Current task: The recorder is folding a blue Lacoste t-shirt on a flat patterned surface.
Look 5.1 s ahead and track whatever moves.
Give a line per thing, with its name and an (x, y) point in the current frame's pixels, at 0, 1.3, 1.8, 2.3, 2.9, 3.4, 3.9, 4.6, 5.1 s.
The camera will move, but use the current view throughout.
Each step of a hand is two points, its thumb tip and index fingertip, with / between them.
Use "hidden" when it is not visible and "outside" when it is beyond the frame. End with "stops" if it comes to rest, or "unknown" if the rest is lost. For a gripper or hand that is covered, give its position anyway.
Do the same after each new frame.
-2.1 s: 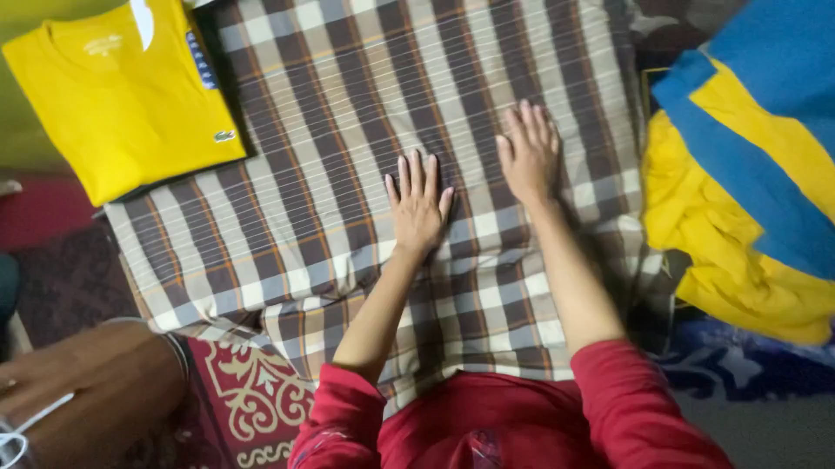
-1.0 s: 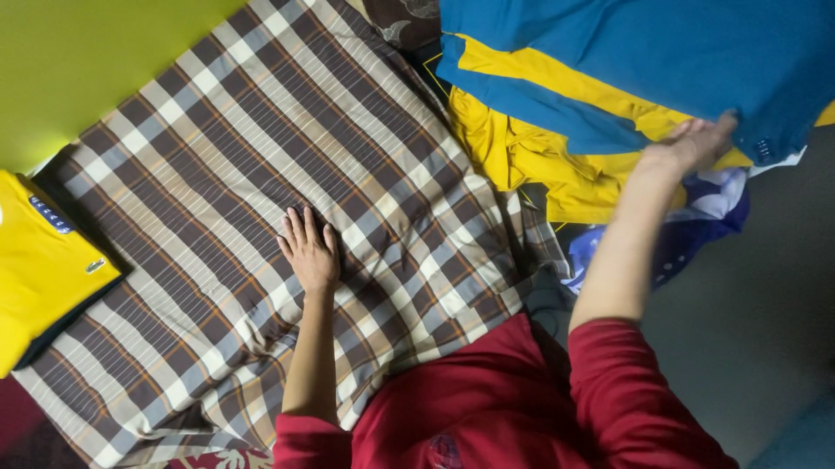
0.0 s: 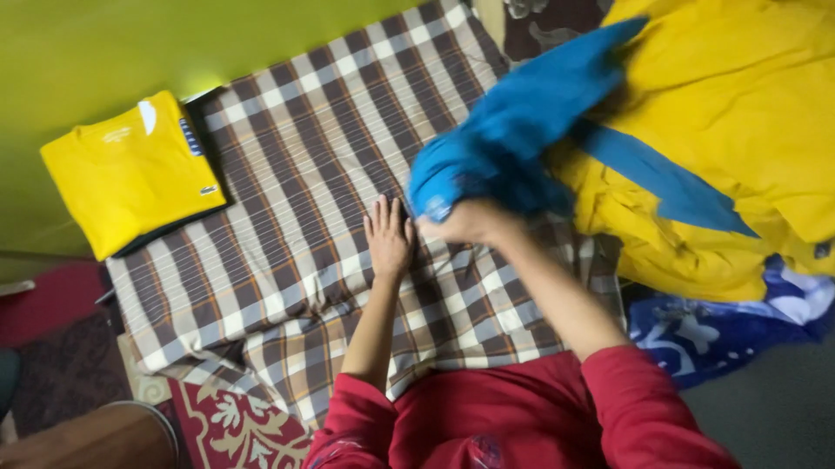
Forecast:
blue Lacoste t-shirt: (515, 130) (397, 186) (391, 177) (369, 127) (373, 126) (396, 149) (388, 142) (358, 163) (367, 172)
left hand: (410, 221)/(397, 199) (239, 220)/(207, 216) (249, 187)/(245, 195) (249, 122)/(237, 108) (332, 196)/(332, 193) (361, 274)/(364, 263) (323, 217)/(298, 184) (323, 281)/(294, 260) (317, 335)/(305, 358)
right hand: (411, 224)/(428, 207) (463, 163)/(468, 140) (469, 94)/(474, 84) (415, 63)/(415, 41) (518, 116)/(509, 107) (552, 184)/(548, 175) (398, 184)/(393, 160) (397, 191)/(391, 170) (400, 191)/(393, 170)

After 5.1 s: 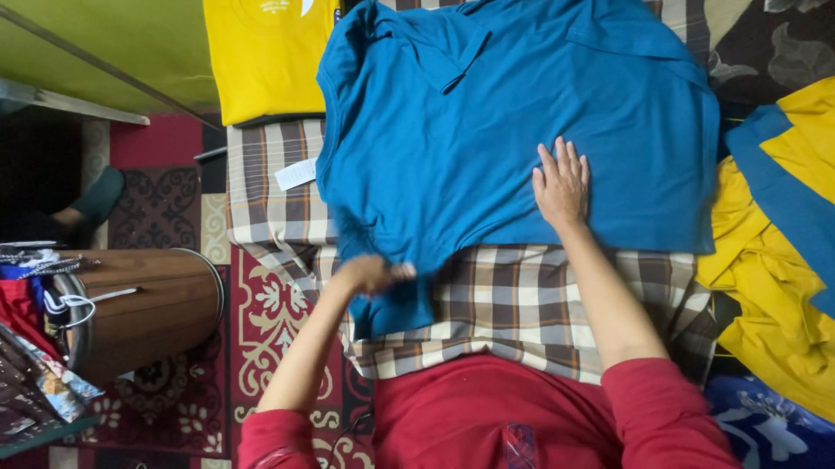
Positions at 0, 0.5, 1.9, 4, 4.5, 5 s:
blue Lacoste t-shirt: (515, 137) (515, 143) (523, 161) (530, 113) (535, 92) (526, 103)
left hand: (398, 278)/(378, 294) (319, 191)/(308, 198) (315, 221)/(311, 237) (509, 14)/outside stops
right hand: (535, 168)/(539, 144) (616, 182)/(632, 160) (745, 236)/(745, 261) unknown

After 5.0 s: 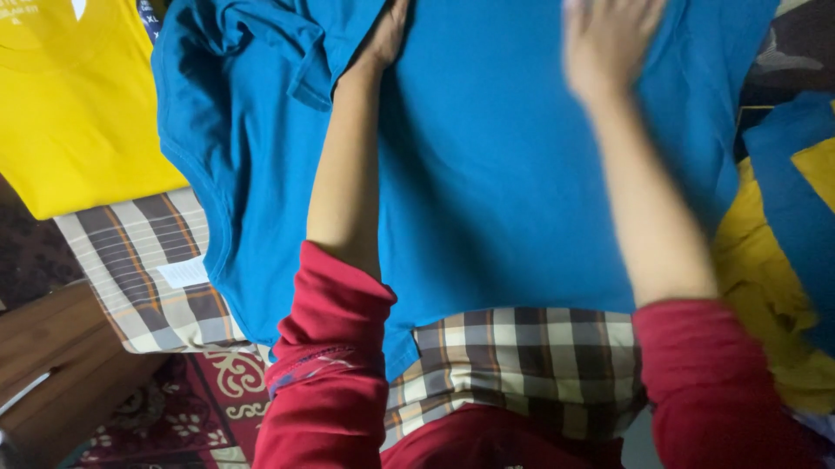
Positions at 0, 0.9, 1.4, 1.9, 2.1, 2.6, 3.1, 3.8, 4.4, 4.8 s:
blue Lacoste t-shirt: (463, 150) (448, 165) (449, 157) (449, 172) (452, 178) (471, 179) (476, 162) (494, 153) (484, 120) (481, 127)
left hand: (419, 27)/outside (337, 77)/(294, 47) (283, 21)/outside (322, 142)/(275, 110) (304, 207)/(261, 180) (342, 297)/(313, 270) (367, 378)/(349, 338) (294, 314)/(293, 285) (230, 225)/(239, 231) (233, 222)/(229, 233)

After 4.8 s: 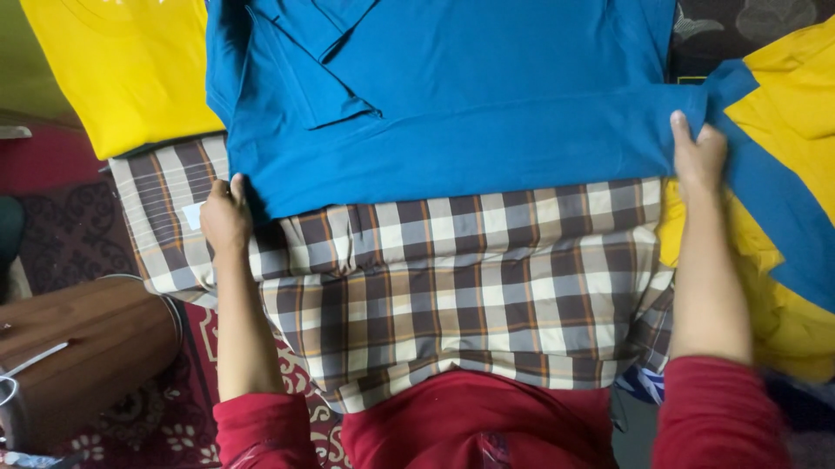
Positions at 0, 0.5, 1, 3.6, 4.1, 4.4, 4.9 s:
blue Lacoste t-shirt: (450, 91) (449, 113) (452, 113) (451, 109) (426, 109) (429, 109) (421, 106)
left hand: (240, 178)/(235, 193) (239, 201)/(225, 218) (434, 184)/(426, 158) (441, 72)/(427, 40) (225, 167)/(290, 167) (230, 149)/(301, 155) (237, 158)/(239, 146)
right hand: (682, 114)/(674, 125) (677, 130)/(690, 136) (550, 160)/(543, 140) (562, 17)/outside (361, 135)/(353, 110) (323, 163)/(321, 160) (353, 184)/(340, 174)

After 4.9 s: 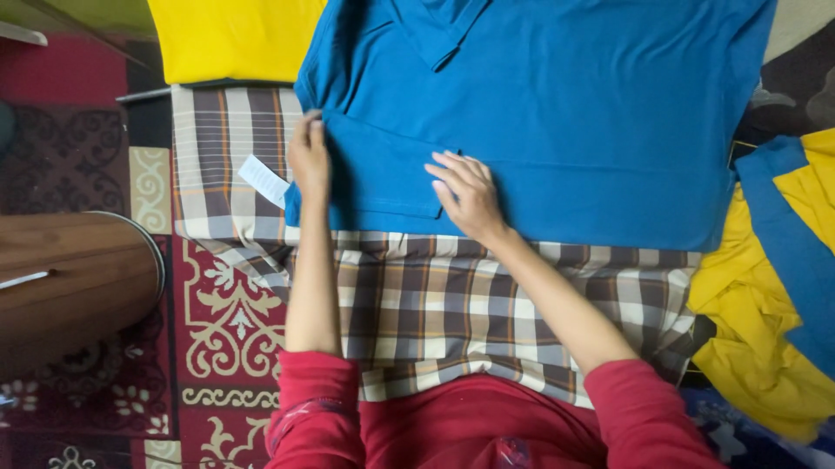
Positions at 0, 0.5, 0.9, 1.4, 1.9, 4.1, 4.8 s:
blue Lacoste t-shirt: (522, 117) (525, 119) (535, 126) (544, 128) (560, 134) (561, 132) (559, 160)
left hand: (318, 124)/(321, 113) (389, 141)/(359, 110) (393, 145)/(363, 111) (402, 162)/(372, 134) (512, 226)/(506, 184) (502, 61)/(507, 52) (541, 163)/(532, 155)
right hand: (433, 178)/(422, 166) (406, 186)/(398, 154) (528, 201)/(534, 166) (686, 200)/(719, 177) (636, 197)/(661, 168) (780, 67)/(787, 58) (739, 142)/(724, 141)

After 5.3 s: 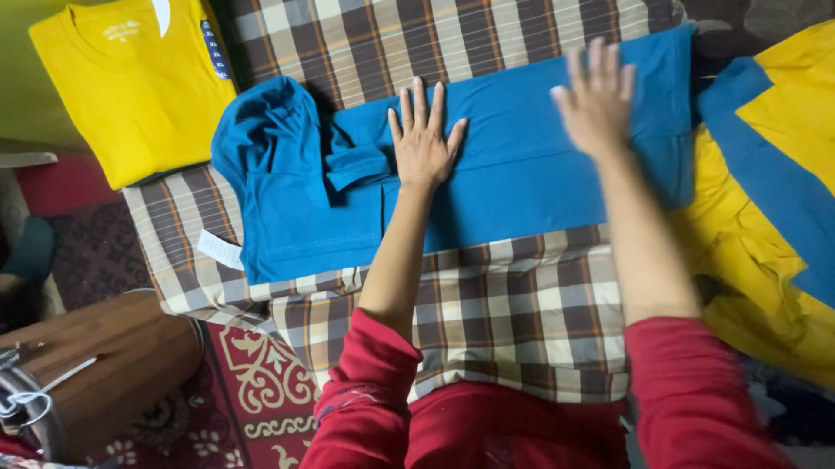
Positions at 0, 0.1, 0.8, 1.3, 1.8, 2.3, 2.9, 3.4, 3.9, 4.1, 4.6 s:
blue Lacoste t-shirt: (463, 163) (460, 163) (437, 166) (422, 171) (427, 169) (418, 166) (419, 166) (421, 165) (431, 165) (437, 162) (440, 163)
left hand: (465, 122)/(436, 85) (464, 121)/(434, 83) (395, 172)/(376, 150) (281, 234)/(278, 245) (224, 138)/(231, 166) (186, 131)/(197, 143) (197, 121)/(177, 134) (298, 141)/(253, 125) (271, 121)/(208, 125) (265, 118)/(200, 120) (267, 116)/(204, 116)
right hand: (552, 90)/(571, 51) (575, 90)/(595, 51) (430, 145)/(432, 106) (363, 147)/(355, 112) (361, 145)/(355, 112) (363, 145)/(357, 112) (362, 148)/(354, 109) (363, 146)/(355, 108) (319, 169)/(310, 139) (409, 128)/(406, 90) (592, 65)/(611, 29)

